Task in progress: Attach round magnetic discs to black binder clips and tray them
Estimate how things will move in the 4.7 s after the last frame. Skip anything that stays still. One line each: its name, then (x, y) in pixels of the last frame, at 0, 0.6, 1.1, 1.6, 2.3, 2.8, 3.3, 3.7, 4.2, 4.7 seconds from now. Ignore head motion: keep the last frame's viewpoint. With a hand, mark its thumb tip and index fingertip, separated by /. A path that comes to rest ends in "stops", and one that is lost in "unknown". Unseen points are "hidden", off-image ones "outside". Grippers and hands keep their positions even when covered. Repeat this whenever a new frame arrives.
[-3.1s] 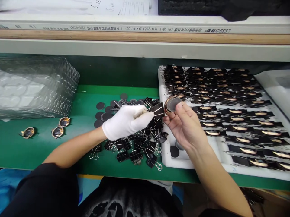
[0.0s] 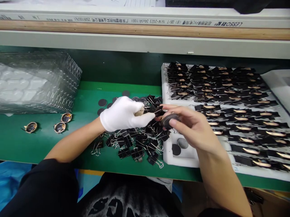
rose-gold watch case with black disc: (170, 121) (177, 121) (202, 135) (219, 140) (222, 140) (216, 142) hidden hidden hidden hidden
black binder clip: hidden (185, 122) (212, 133) (234, 142) (236, 141) (227, 143) hidden hidden hidden hidden
black binder clip: (157, 110) (165, 122) (174, 129) (192, 134) (209, 139) (207, 142) hidden hidden hidden hidden
left hand: (151, 116)/(131, 117) (157, 127)/(141, 129) (171, 120)/(153, 144) (213, 143)/(197, 138) (202, 135)/(194, 134) (201, 149)/(197, 136) (127, 133)/(125, 113) (91, 123)/(91, 112) (77, 121)/(77, 112) (66, 123)/(78, 118)
right hand: (167, 120)/(164, 117) (170, 124)/(170, 119) (204, 129)/(200, 128) (231, 162)/(241, 157) (220, 158)/(225, 148) (214, 156)/(230, 150) (178, 147)/(179, 138) (167, 138)/(158, 134) (167, 135)/(157, 132) (184, 123)/(172, 117)

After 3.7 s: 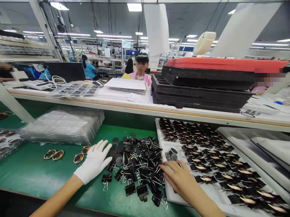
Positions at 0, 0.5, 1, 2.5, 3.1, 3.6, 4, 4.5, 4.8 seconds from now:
rose-gold watch case: (86, 149) hidden hidden (123, 137) (151, 136) (153, 138) (159, 139) (161, 138) (153, 154)
round black disc: hidden hidden hidden (162, 149) (160, 135) (155, 140) (159, 140) (161, 139) (153, 156)
left hand: (108, 155)/(109, 145) (96, 152)/(97, 146) (88, 152)/(96, 151) (122, 134)/(123, 132) (149, 137)/(151, 133) (154, 141)/(157, 138) (141, 156)/(142, 155) (143, 155)/(140, 151) (148, 148)/(144, 147)
right hand: (167, 171)/(160, 167) (167, 168)/(159, 165) (178, 160)/(169, 155) (164, 151)/(159, 148) (161, 135)/(159, 134) (155, 141)/(155, 139) (159, 139)/(160, 139) (161, 139)/(161, 138) (153, 154)/(152, 154)

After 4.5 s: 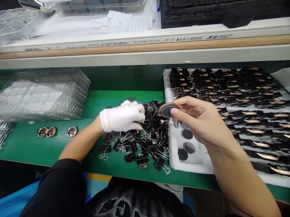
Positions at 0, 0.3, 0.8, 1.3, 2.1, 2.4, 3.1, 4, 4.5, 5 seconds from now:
rose-gold watch case: (169, 110) (153, 137) (164, 119) (166, 115) (176, 107) (175, 111) (192, 98) (164, 122) (164, 125) (166, 122)
round black disc: (169, 111) (153, 138) (166, 119) (167, 115) (177, 107) (176, 111) (194, 97) (165, 123) (164, 126) (166, 123)
black binder clip: hidden hidden hidden (155, 112) (162, 115) (166, 117) (190, 108) hidden hidden hidden
black binder clip: hidden hidden hidden hidden hidden hidden hidden (157, 111) (158, 113) (136, 89)
left hand: (142, 128)/(137, 123) (146, 123)/(140, 122) (154, 117)/(139, 121) (152, 113)/(141, 126) (156, 121)/(138, 124) (159, 125)/(140, 126) (141, 122)/(139, 124) (149, 113)/(138, 117) (151, 120)/(136, 122) (129, 90)/(118, 100)
right hand: (168, 112)/(169, 109) (153, 136)/(151, 134) (166, 113)/(167, 118) (168, 111)/(168, 113) (176, 104)/(173, 102) (172, 109)/(170, 105) (192, 86)/(186, 100) (160, 126)/(159, 119) (161, 129)/(160, 124) (162, 126)/(159, 121)

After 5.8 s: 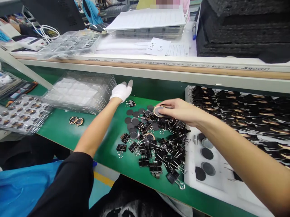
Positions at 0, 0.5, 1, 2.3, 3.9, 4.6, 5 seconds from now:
rose-gold watch case: (159, 111) (141, 100) (137, 101) (137, 97) (277, 202) hidden hidden
round black disc: (160, 111) (141, 100) (137, 101) hidden hidden hidden hidden
black binder clip: (168, 115) (151, 105) (141, 99) (142, 96) outside hidden hidden
black binder clip: (131, 103) (131, 103) (131, 104) (131, 96) (247, 190) hidden hidden
left hand: (131, 81)/(127, 90) (128, 87)/(124, 93) (125, 93)/(124, 89) (125, 85)/(130, 88) unknown
right hand: (155, 111)/(154, 111) (143, 107)/(140, 99) (138, 106)/(135, 100) (136, 98)/(136, 96) (288, 208)/(271, 197) (238, 155)/(223, 143) (200, 157)/(194, 149)

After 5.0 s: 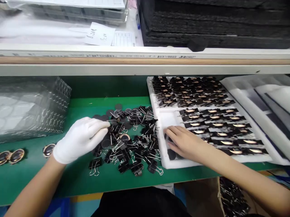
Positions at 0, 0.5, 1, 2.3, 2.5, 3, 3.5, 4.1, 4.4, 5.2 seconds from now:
rose-gold watch case: (49, 150) (49, 150) (65, 150) (152, 113) (153, 113) (154, 117) (150, 127) (154, 122) (149, 123) (157, 113)
round black disc: hidden hidden (143, 146) (153, 114) (153, 114) (156, 118) (151, 127) (155, 123) (150, 124) (158, 114)
black binder clip: hidden hidden hidden hidden hidden (133, 116) (139, 120) (139, 120) (135, 121) (146, 119)
left hand: (104, 130)/(109, 126) (17, 153)/(28, 147) (71, 152)/(65, 141) (139, 126)/(128, 126) (139, 127)/(127, 127) (131, 109)/(121, 123) (138, 127)/(123, 133) (134, 125)/(123, 131) (134, 125)/(125, 128) (141, 124)/(131, 132)

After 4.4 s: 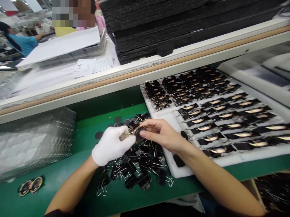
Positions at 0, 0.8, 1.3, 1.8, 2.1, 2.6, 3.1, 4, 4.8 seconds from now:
rose-gold watch case: (140, 133) (149, 121) (149, 122) (151, 124) (152, 120) (148, 118) (142, 136) (148, 125) (108, 119)
round black disc: (141, 134) (149, 122) (149, 123) (151, 125) (152, 121) (149, 119) (142, 136) (148, 126) (109, 119)
black binder clip: (131, 133) (141, 128) (144, 130) (145, 131) (145, 127) (150, 128) (150, 130) (151, 133) hidden
black binder clip: hidden hidden hidden hidden hidden hidden (133, 131) (112, 116) (99, 130)
left hand: (131, 136)/(123, 141) (137, 134)/(130, 144) (141, 136)/(131, 146) (141, 138)/(132, 147) (129, 129)/(131, 134) (128, 125)/(121, 130) (127, 127)/(119, 142) (110, 115)/(105, 129) (90, 110)/(92, 115)
right hand: (138, 136)/(139, 132) (145, 122)/(144, 120) (145, 123)/(144, 123) (147, 126)/(145, 123) (149, 120)/(149, 118) (149, 115)/(145, 117) (139, 139)/(133, 136) (143, 125)/(143, 128) (112, 126)/(107, 116)

